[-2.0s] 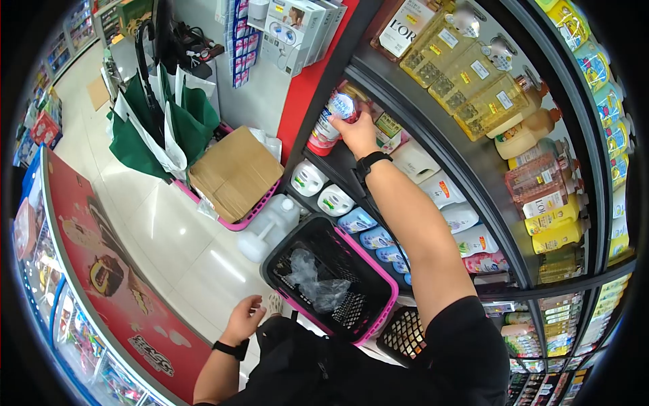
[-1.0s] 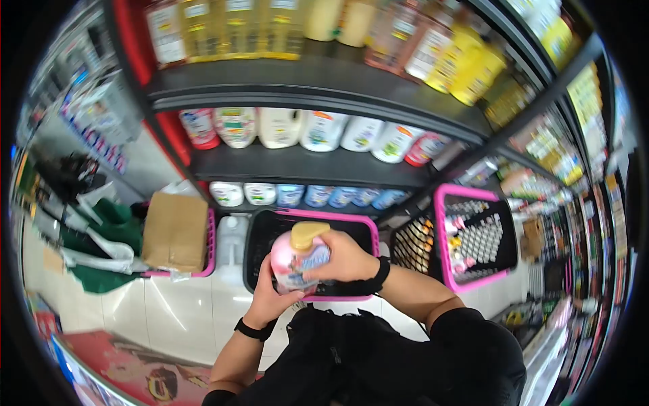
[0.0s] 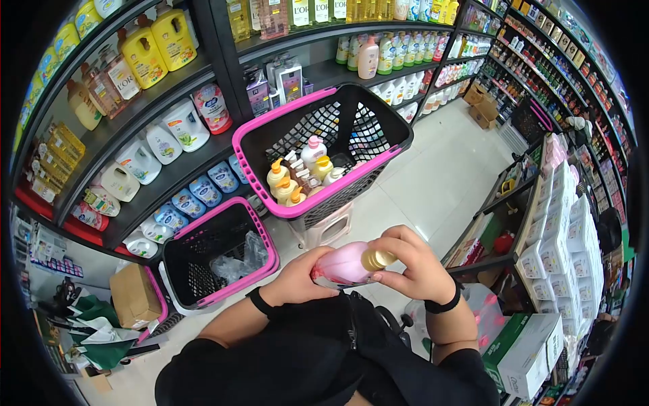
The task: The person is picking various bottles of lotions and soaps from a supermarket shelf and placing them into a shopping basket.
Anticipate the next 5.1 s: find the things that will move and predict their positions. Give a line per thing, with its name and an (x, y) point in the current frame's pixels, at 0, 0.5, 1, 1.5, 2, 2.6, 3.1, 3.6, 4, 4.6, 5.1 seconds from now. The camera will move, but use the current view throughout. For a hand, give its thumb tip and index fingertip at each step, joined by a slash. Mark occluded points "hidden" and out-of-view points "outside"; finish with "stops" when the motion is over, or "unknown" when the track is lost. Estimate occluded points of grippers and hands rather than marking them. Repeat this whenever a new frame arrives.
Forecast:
pink bottle with gold pump: (350, 265) (372, 204) (342, 128) (354, 120) (347, 155) (345, 162) stops
left hand: (335, 295)/(335, 252) (352, 235)/(354, 194) (336, 162)/(320, 130) (298, 184)/(287, 178) (293, 182)/(288, 185) (295, 187)/(289, 188) (297, 186)/(291, 192) (305, 191)/(295, 192) (305, 189)/(292, 186) stops
right hand: (374, 277)/(371, 247) (395, 207)/(396, 177) (350, 101)/(347, 91) (350, 114)/(353, 107) (351, 150)/(347, 146) (347, 157)/(342, 150) (345, 157)/(344, 151) (342, 163)/(334, 154) (353, 162)/(346, 151) (367, 141)/(371, 144) (364, 125)/(359, 117)

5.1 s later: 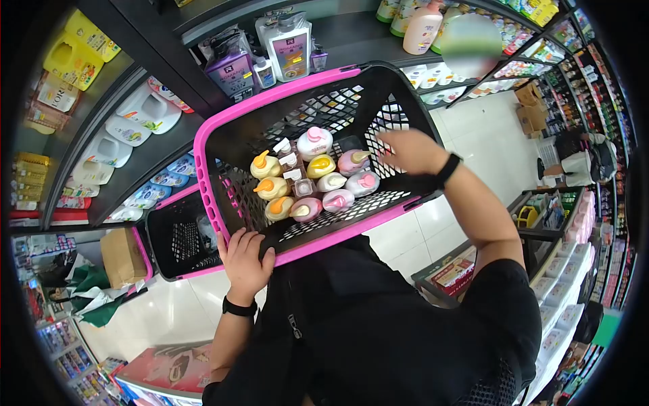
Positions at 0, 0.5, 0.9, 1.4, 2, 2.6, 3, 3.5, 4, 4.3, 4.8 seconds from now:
pink bottle with gold pump: (353, 162) (348, 163) (351, 156) (263, 148) (117, 186) (136, 131) (159, 111) (169, 102) stops
left hand: (270, 250)/(262, 238) (264, 246)/(255, 234) (266, 246)/(255, 235) (217, 238)/(202, 198) (152, 200)/(132, 169) (165, 142)/(153, 123) (173, 131)/(163, 112) (187, 121)/(175, 104) (185, 138)/(167, 123) (215, 203)/(201, 177) (226, 220)/(205, 192)
right hand: (383, 160)/(380, 140) (355, 165)/(355, 154) (356, 147)/(359, 138) (278, 113)/(286, 98) (100, 194)/(94, 180) (124, 128)/(131, 113) (146, 158)/(131, 129) (279, 250)/(284, 227) (281, 253)/(278, 238) (326, 159)/(325, 144) (368, 192)/(361, 179)

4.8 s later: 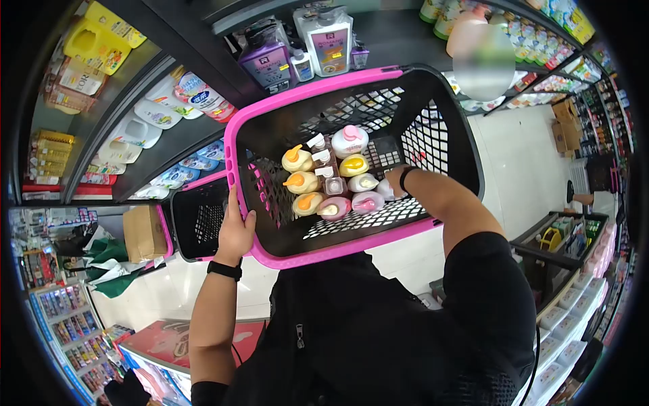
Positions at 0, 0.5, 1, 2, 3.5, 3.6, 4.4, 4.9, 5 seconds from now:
white bottle with pink pump: (387, 189) (390, 189) (327, 165) (170, 130) (177, 119) stops
left hand: (252, 214)/(232, 184) (252, 216)/(228, 188) (245, 217)/(227, 187) (184, 147)/(174, 128) (260, 202)/(241, 172) (259, 200)/(242, 172) (255, 198)/(245, 174) stops
right hand: (398, 197)/(393, 183) (403, 193)/(399, 175) (349, 167)/(358, 144) (148, 130)/(151, 115) (374, 222)/(376, 212) (374, 221)/(377, 212) (373, 222)/(378, 219) (372, 222)/(377, 220) (369, 228)/(374, 220)

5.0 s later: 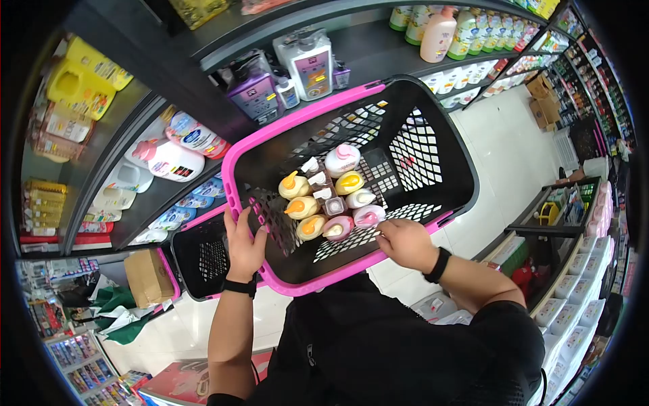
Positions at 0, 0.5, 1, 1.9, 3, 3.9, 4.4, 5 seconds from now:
white bottle with pink pump: (342, 159) (338, 161) (345, 159) (158, 255) (140, 189) (151, 176) (148, 181) (148, 181)
left hand: (262, 230)/(248, 208) (255, 231)/(231, 209) (268, 277)/(241, 254) (189, 277)/(164, 240) (158, 199)/(147, 186) (164, 193)/(156, 180) (205, 245)/(198, 237) (258, 329)/(257, 330)
right hand: (379, 240)/(382, 232) (340, 162)/(336, 142) (350, 158)/(349, 144) (123, 251)/(119, 234) (122, 183)/(128, 175) (215, 283)/(209, 260) (324, 212)/(327, 191) (369, 222)/(369, 206)

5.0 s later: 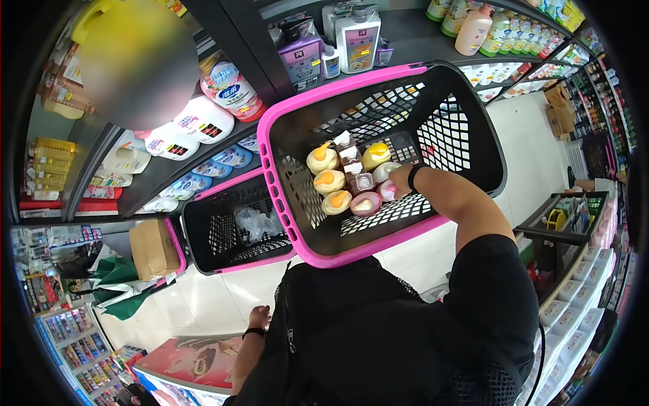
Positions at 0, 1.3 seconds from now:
left hand: (270, 306)/(268, 308) (258, 297)/(253, 298)
right hand: (398, 200)/(398, 184) (381, 155)/(383, 143)

